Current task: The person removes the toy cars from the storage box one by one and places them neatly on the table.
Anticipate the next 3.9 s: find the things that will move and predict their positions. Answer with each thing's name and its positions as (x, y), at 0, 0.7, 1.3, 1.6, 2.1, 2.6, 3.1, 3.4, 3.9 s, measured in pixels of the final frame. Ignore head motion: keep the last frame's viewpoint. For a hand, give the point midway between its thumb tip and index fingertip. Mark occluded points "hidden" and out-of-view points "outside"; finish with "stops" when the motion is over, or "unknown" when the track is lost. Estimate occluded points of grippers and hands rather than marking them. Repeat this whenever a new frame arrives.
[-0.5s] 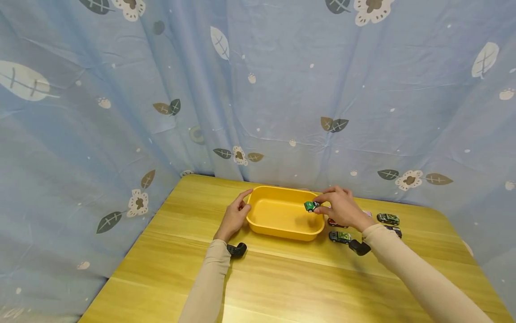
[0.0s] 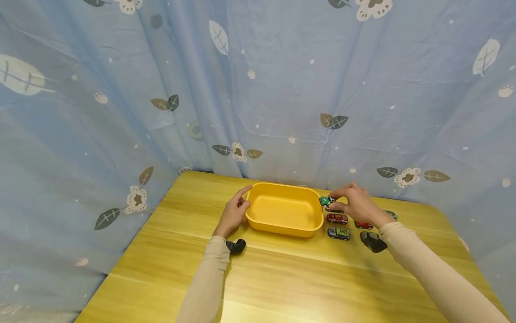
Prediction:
green toy car: (327, 202) (353, 201) (382, 217) (391, 226) (396, 235) (395, 240) stops
right hand: (327, 203) (352, 203) (376, 217) (387, 225) (392, 236) (391, 240) stops

